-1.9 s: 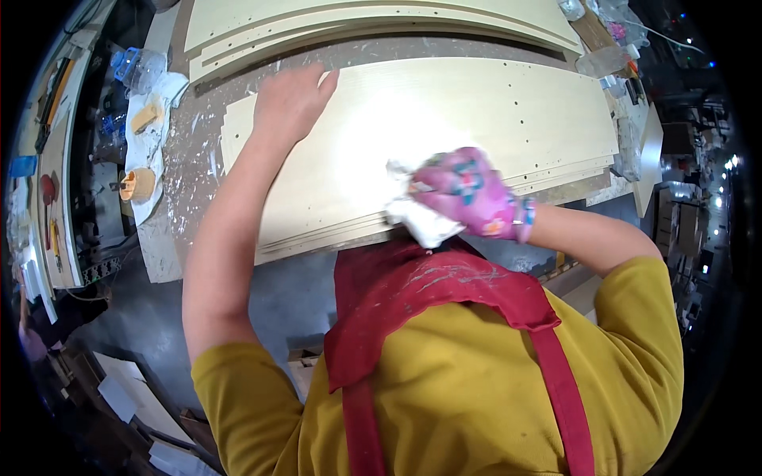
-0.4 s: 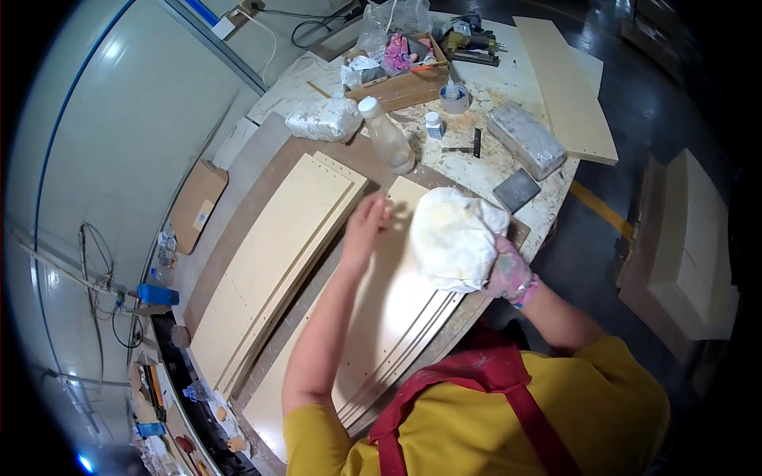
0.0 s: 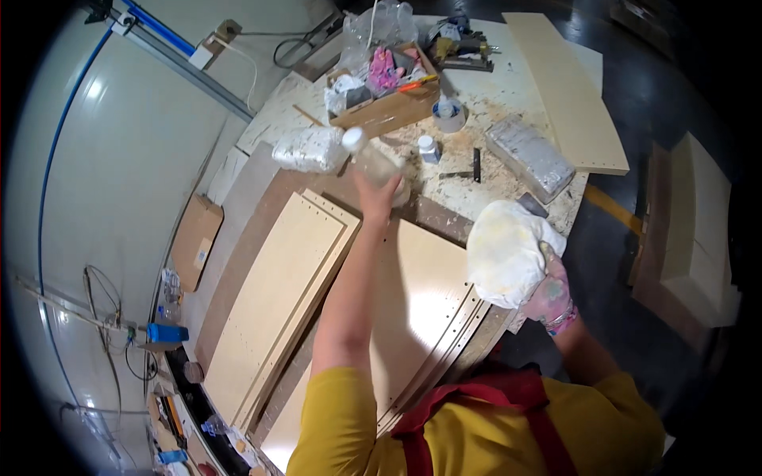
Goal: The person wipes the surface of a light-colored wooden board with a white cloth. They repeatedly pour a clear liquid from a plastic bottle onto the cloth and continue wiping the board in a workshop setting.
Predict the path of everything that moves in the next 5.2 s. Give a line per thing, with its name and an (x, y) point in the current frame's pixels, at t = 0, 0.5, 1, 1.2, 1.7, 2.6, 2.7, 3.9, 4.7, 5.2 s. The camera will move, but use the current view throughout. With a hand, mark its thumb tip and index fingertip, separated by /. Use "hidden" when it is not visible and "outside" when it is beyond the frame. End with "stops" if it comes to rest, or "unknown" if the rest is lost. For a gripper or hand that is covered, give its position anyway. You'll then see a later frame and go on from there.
white cloth: (508, 252) (487, 247) (472, 268) (473, 267) (467, 246) (531, 237) (530, 236) (340, 468) (341, 468) (364, 440)
clear plastic bottle: (377, 167) (412, 258) (360, 274) (364, 258) (398, 247) hidden hidden (360, 176) stops
left hand: (395, 177)/(358, 162) (393, 266)/(423, 234) (352, 269)/(383, 241) (358, 252)/(394, 225) (383, 252)/(399, 216) (341, 279)/(325, 258) (331, 311)/(325, 293) (275, 416)/(283, 415) (272, 419)/(279, 416) (271, 421)/(276, 419)
right hand: (541, 244)/(510, 236) (509, 238)/(481, 231) (494, 249)/(467, 239) (498, 248)/(469, 242) (496, 219)/(461, 213) (568, 238)/(537, 233) (570, 238)/(540, 233) (342, 467)/(337, 464) (345, 467)/(341, 463) (367, 445)/(361, 431)

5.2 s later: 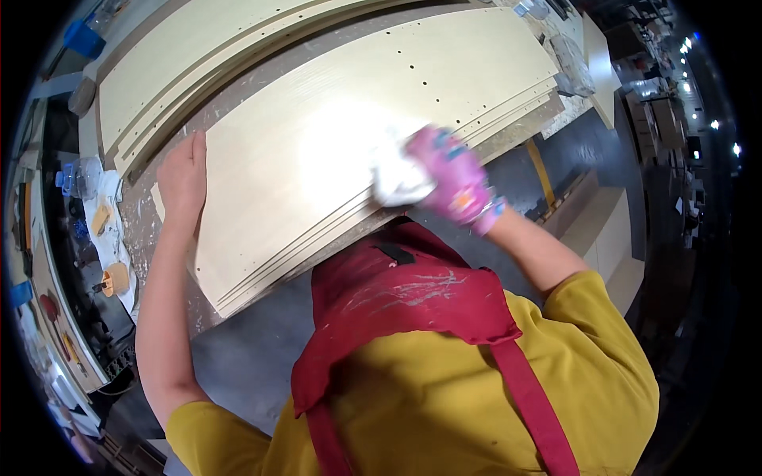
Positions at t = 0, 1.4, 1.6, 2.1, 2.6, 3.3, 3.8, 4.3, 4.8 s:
white cloth: (399, 173) (340, 191) (470, 115) (489, 104) (473, 110) (538, 82) (517, 81) (546, 76) (544, 79)
left hand: (199, 133)/(198, 144) (324, 69)/(303, 75) (328, 73)/(307, 72) (324, 76)/(306, 72) (315, 81)/(302, 74) (310, 81)/(297, 72) (426, 43)/(403, 36) stops
right hand: (401, 183)/(407, 152) (368, 198)/(363, 179) (447, 131)/(474, 112) (474, 117)/(499, 110) (461, 126)/(477, 113) (539, 94)/(548, 86) (512, 94)/(519, 84) (547, 84)/(548, 81) (552, 81)/(547, 85)

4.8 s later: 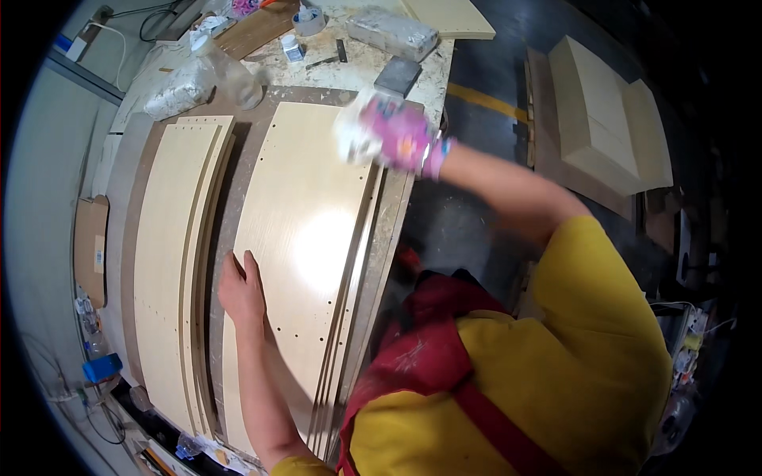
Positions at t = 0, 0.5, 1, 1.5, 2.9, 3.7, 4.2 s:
white cloth: (356, 131) (323, 253) (318, 260) (358, 147) (411, 130) (448, 193) (333, 252)
light wooden board: (289, 309) (289, 309) (289, 309) (289, 309) (265, 298) (317, 315) (295, 310)
left hand: (248, 255)/(236, 254) (251, 250)/(238, 252) (225, 333)/(229, 335) (225, 354)/(229, 351) (217, 307)/(214, 319) (353, 388)/(341, 361) (248, 341)/(219, 334)
right hand: (363, 125)/(366, 129) (331, 270)/(319, 253) (325, 283)/(317, 252) (366, 162)/(356, 140) (403, 127)/(392, 117) (426, 187)/(407, 178) (347, 278)/(324, 254)

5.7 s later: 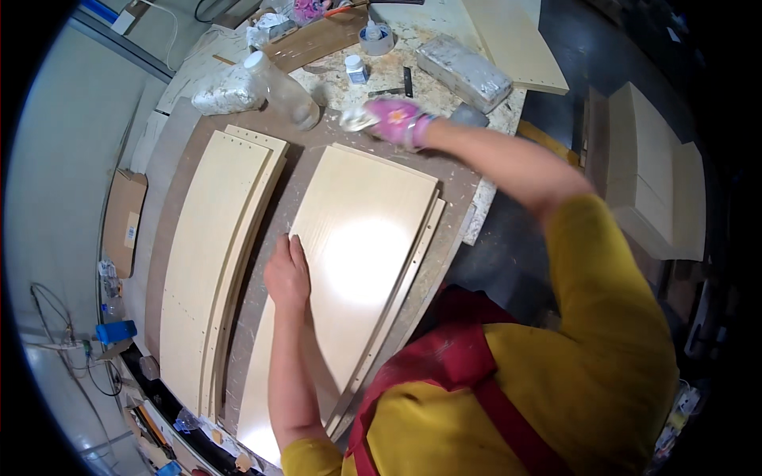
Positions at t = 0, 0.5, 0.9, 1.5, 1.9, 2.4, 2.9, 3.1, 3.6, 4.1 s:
white cloth: (360, 119) (307, 169) (314, 166) (320, 226) (343, 184) (356, 253) (276, 382) (267, 310) (234, 441) (240, 437)
left hand: (294, 241)/(290, 243) (292, 245)/(291, 250) (291, 241)/(293, 248) (291, 239)/(292, 244) (330, 343)/(313, 324) (347, 348)/(325, 326) (367, 362)/(346, 337) (348, 385)/(315, 365) (361, 393)/(331, 371) (337, 411)/(300, 398)
right hand: (357, 140)/(357, 133) (314, 176)/(311, 164) (320, 181)/(327, 175) (327, 249)/(325, 242) (353, 225)/(347, 203) (369, 251)/(356, 247) (288, 374)/(275, 374) (276, 315)/(261, 310) (242, 438)/(235, 436) (244, 435)/(237, 435)

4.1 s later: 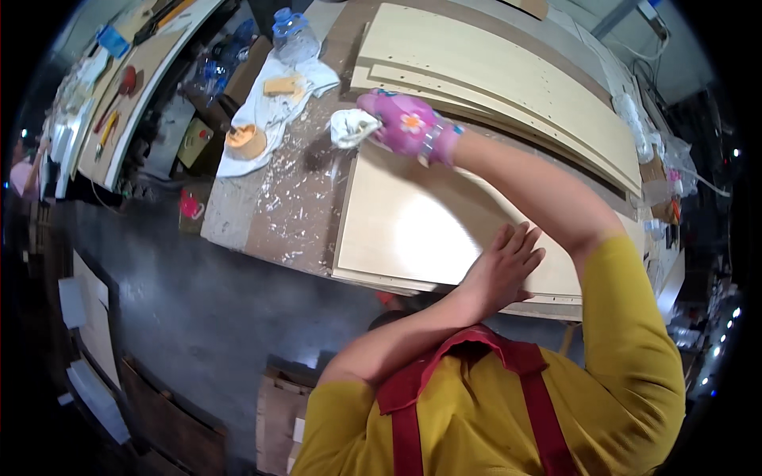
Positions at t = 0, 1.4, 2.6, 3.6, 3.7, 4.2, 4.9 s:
white cloth: (354, 126) (560, 185) (599, 332) (561, 296) (561, 296) (557, 299) (618, 283)
light wooden board: (500, 221) (500, 221) (540, 232) (528, 192) (527, 193) (537, 202) (538, 235)
left hand: (531, 292)/(539, 247) (521, 274)/(526, 242) (547, 279)/(575, 268) (584, 182)/(565, 181) (584, 183)/(566, 182) (585, 186)/(568, 185) (549, 137)/(548, 116)
right hand: (365, 137)/(356, 121) (562, 202)/(571, 179) (595, 341)/(597, 331) (575, 289)/(564, 284) (576, 286)/(566, 282) (571, 291)/(558, 282) (630, 276)/(626, 266)

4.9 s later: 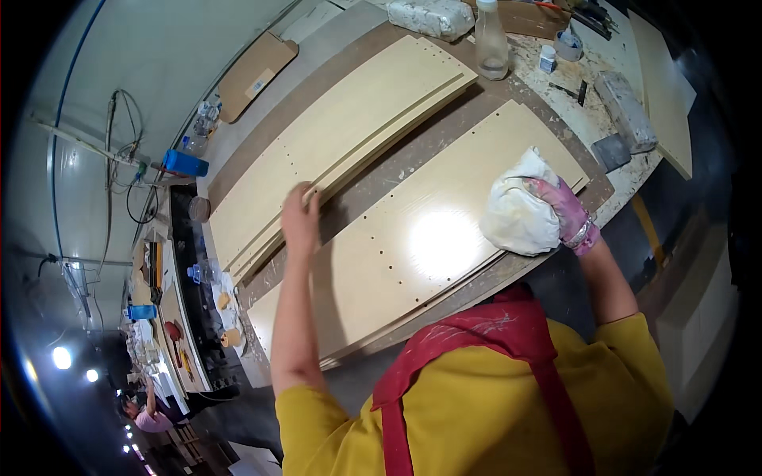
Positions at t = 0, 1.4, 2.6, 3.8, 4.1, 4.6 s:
white cloth: (520, 208) (407, 153) (473, 201) (542, 114) (548, 116) (542, 120)
light wooden board: (298, 155) (292, 192) (395, 252) (410, 233) stops
light wooden board: hidden (289, 159) (289, 159) (320, 151) (318, 142) (311, 138)
left hand: (321, 195)/(307, 182) (312, 210)/(308, 200) (340, 236)/(326, 220) (370, 168)/(352, 134) (359, 152)/(349, 120) (354, 149)/(337, 118)
right hand: (529, 183)/(518, 175) (393, 91)/(377, 128) (469, 194)/(476, 148) (523, 144)/(521, 113) (528, 149)/(525, 116) (524, 154)/(520, 121)

